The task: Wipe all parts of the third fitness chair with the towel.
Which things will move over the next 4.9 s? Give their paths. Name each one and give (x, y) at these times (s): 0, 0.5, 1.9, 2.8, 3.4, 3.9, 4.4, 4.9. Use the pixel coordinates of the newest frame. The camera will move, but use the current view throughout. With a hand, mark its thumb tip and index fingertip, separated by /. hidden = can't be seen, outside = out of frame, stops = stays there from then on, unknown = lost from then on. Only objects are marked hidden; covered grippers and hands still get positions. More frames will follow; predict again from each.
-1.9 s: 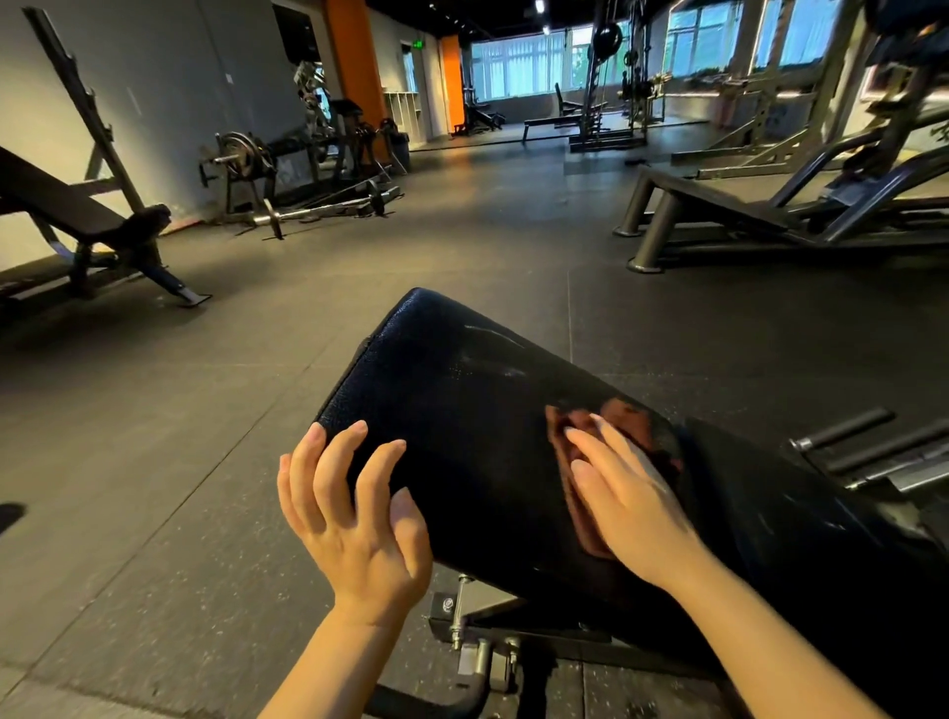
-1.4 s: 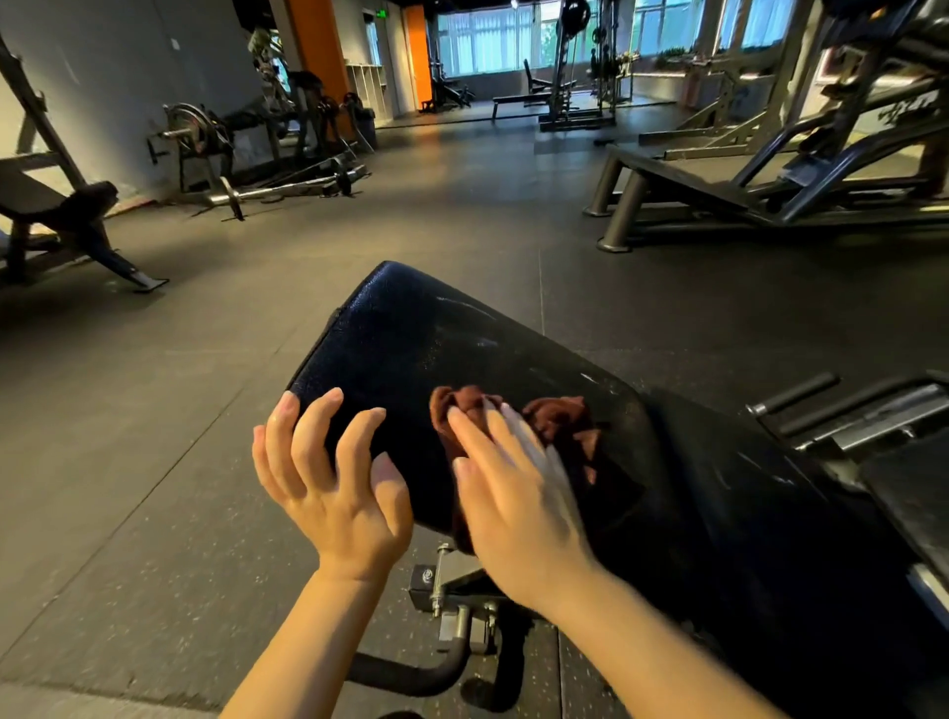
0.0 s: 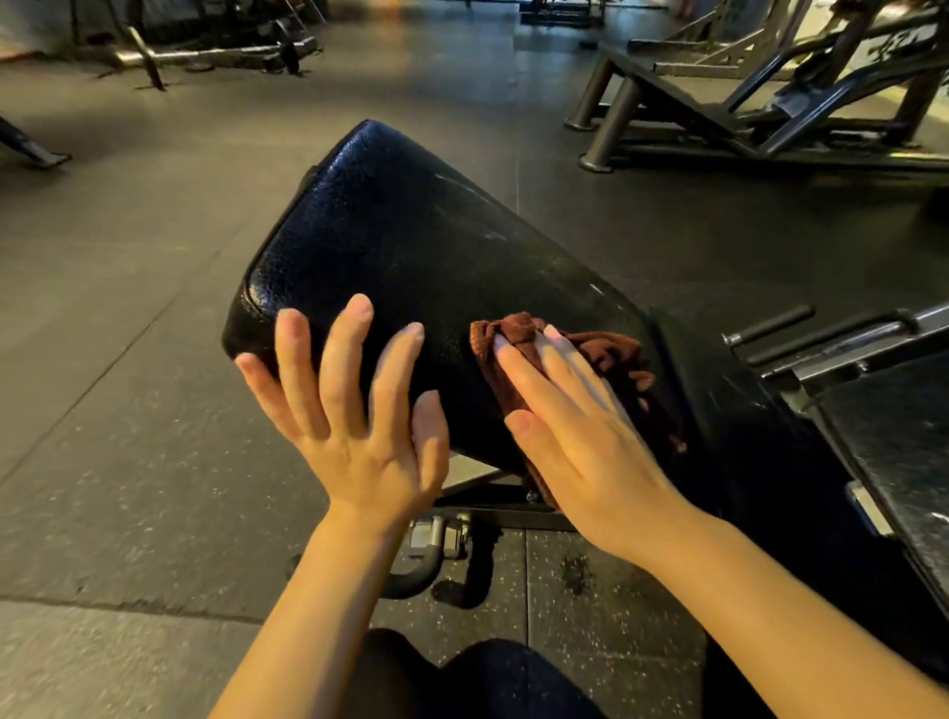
brown towel: (571, 385) (553, 401) (546, 425) (652, 438) (839, 540) (889, 541) (890, 545) outside
left hand: (415, 376)/(403, 316) (527, 459)/(423, 384) (517, 463)/(418, 395) (586, 470)/(559, 402) (838, 575)/(806, 533) (874, 614)/(853, 561) (902, 620)/(870, 591) outside
right hand: (516, 415)/(495, 345) (540, 435)/(499, 360) (532, 412)/(533, 415) (638, 474)/(615, 439) (837, 562)/(813, 521) (895, 574)/(846, 538) (888, 571)/(876, 545) outside

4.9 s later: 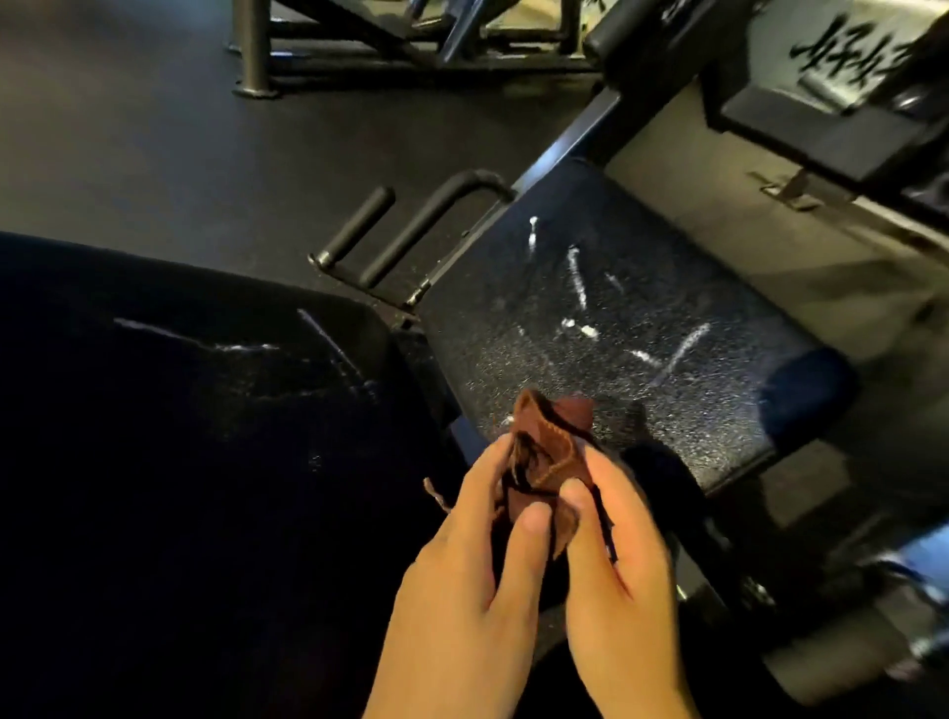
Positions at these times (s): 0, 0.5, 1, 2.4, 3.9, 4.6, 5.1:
brown towel: (546, 463) (901, 388) (733, 390) (699, 364) (694, 437) (729, 430) (605, 482)
left hand: (552, 518)/(533, 415) (705, 442)/(716, 371) (626, 523)/(543, 434) (653, 519)/(506, 419) (577, 570)/(546, 494) (533, 642)/(506, 568) (501, 608)/(477, 507)
right hand: (575, 489)/(556, 434) (898, 421)/outside (715, 353)/(733, 329) (687, 368)/(704, 331) (628, 567)/(587, 484) (727, 487)/(659, 446) (576, 574)/(521, 521)

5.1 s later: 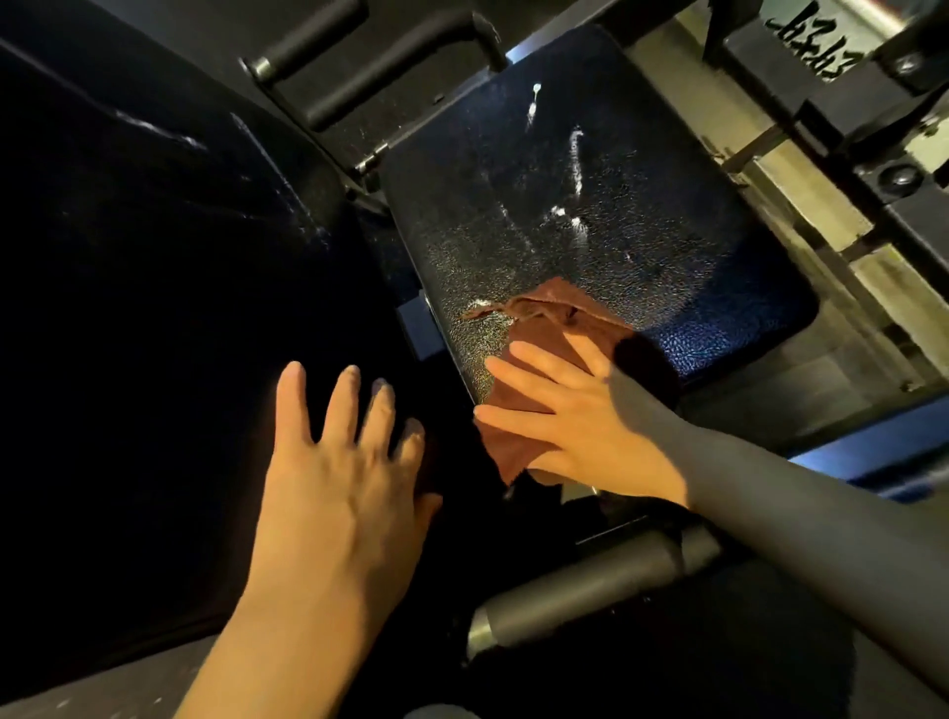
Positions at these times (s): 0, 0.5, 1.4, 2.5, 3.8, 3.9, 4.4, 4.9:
brown towel: (560, 378) (562, 378) (510, 331) (578, 341) (604, 274) (563, 305) (621, 294) (489, 305)
left hand: (457, 476)/(440, 379) (461, 483)/(450, 392) (463, 483)/(452, 395) (501, 474)/(483, 395) (550, 467)/(508, 391) (550, 476)/(508, 402) (502, 422)/(465, 378) (455, 404)/(411, 320)
right hand: (515, 461)/(471, 407) (489, 447)/(475, 417) (445, 346)/(433, 319) (539, 356)/(549, 302) (564, 274)/(572, 224) (526, 319)/(521, 277) (580, 309)/(582, 258) (449, 288)/(436, 261)

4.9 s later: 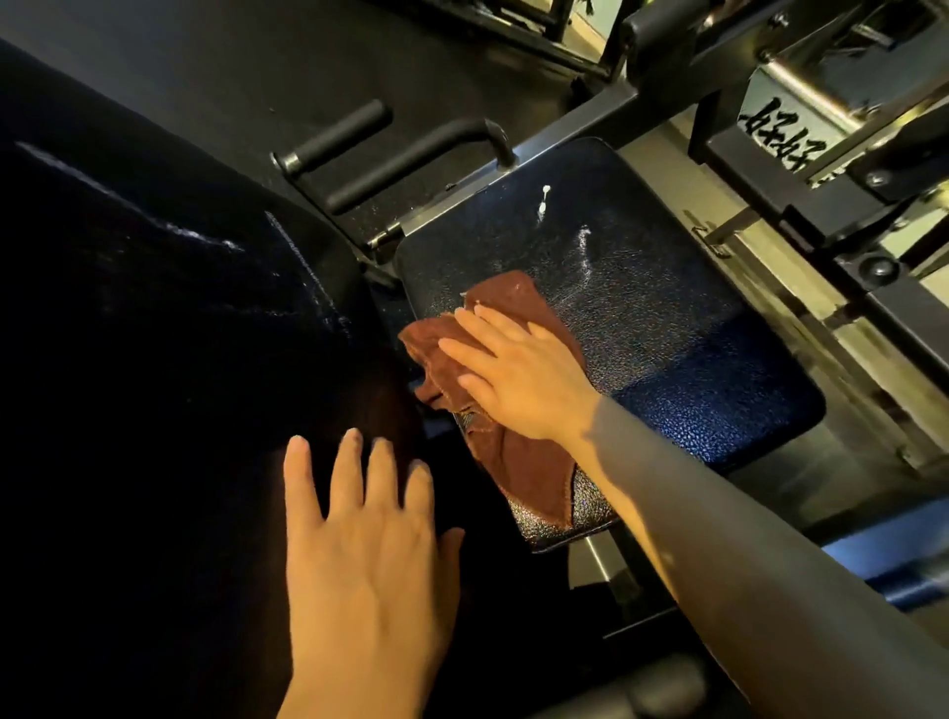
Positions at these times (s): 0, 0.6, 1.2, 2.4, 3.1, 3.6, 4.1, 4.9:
brown towel: (501, 388) (547, 428) (630, 394) (649, 265) (669, 281) (683, 293) (678, 343) (628, 254)
left hand: (477, 506)/(432, 415) (442, 607)/(404, 519) (458, 532)/(412, 515) (687, 313)/(664, 298) unknown
right hand: (463, 373)/(449, 343) (541, 450)/(510, 420) (616, 394)/(628, 385) (651, 294)/(648, 249) unknown

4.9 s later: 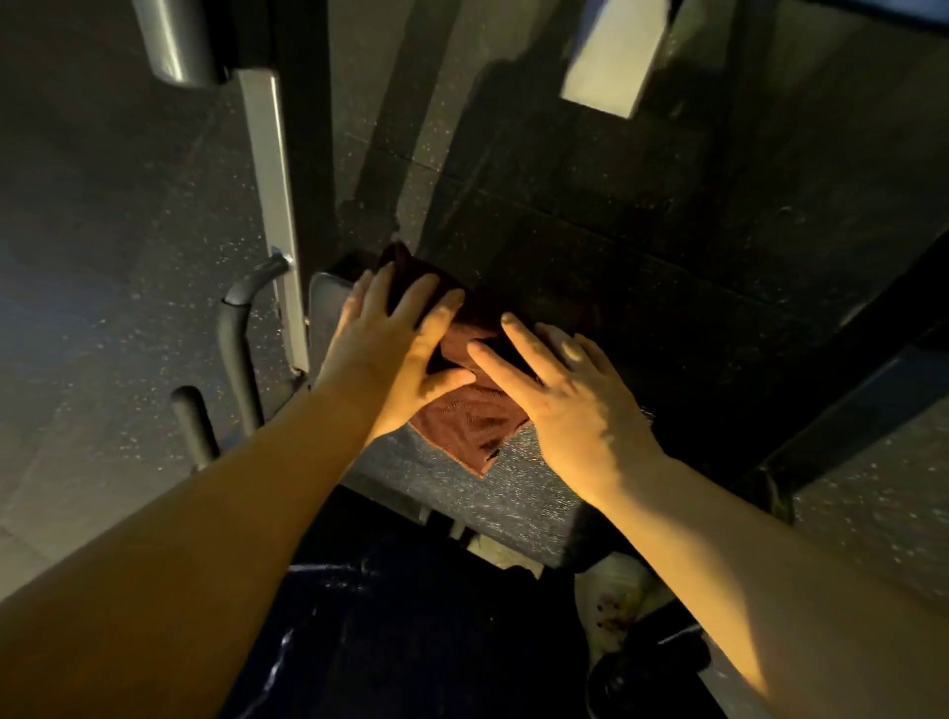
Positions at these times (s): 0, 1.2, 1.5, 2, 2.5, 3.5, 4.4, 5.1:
brown towel: (460, 378) (475, 390) (536, 486) outside outside hidden hidden hidden
left hand: (462, 373)/(438, 302) (453, 346)/(450, 290) (507, 507)/(520, 465) outside unknown
right hand: (559, 400)/(479, 334) (521, 355)/(493, 315) (595, 476)/(571, 469) outside unknown

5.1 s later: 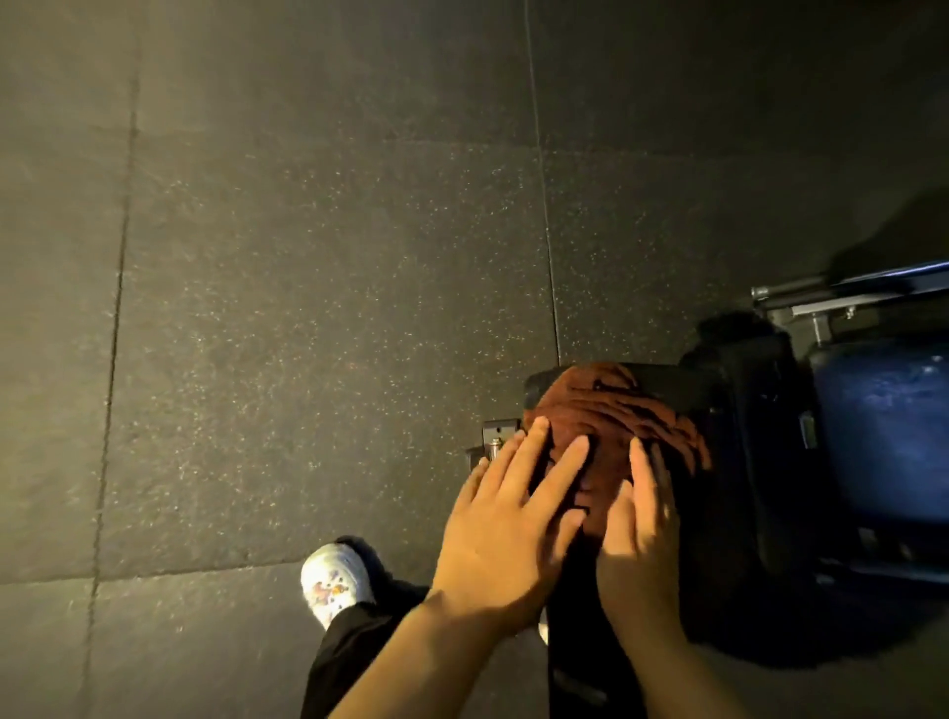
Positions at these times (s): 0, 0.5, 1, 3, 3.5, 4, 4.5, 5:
brown towel: (608, 437) (608, 458) (704, 457) (654, 548) (644, 534) (599, 483) (625, 422) (638, 488)
left hand: (577, 507)/(577, 437) (605, 451)/(647, 444) (629, 470)/(608, 455) (592, 471)/(608, 468) (607, 488)/(623, 499) (523, 556)/(571, 649) (537, 378)/(570, 456) (527, 492)/(513, 576)
right hand: (623, 479)/(633, 430) (575, 471)/(618, 465) (571, 468)/(619, 464) (574, 478)/(623, 567) (460, 414)/(448, 485) (484, 361)/(476, 423) (524, 384)/(496, 429) (541, 474)/(516, 511)

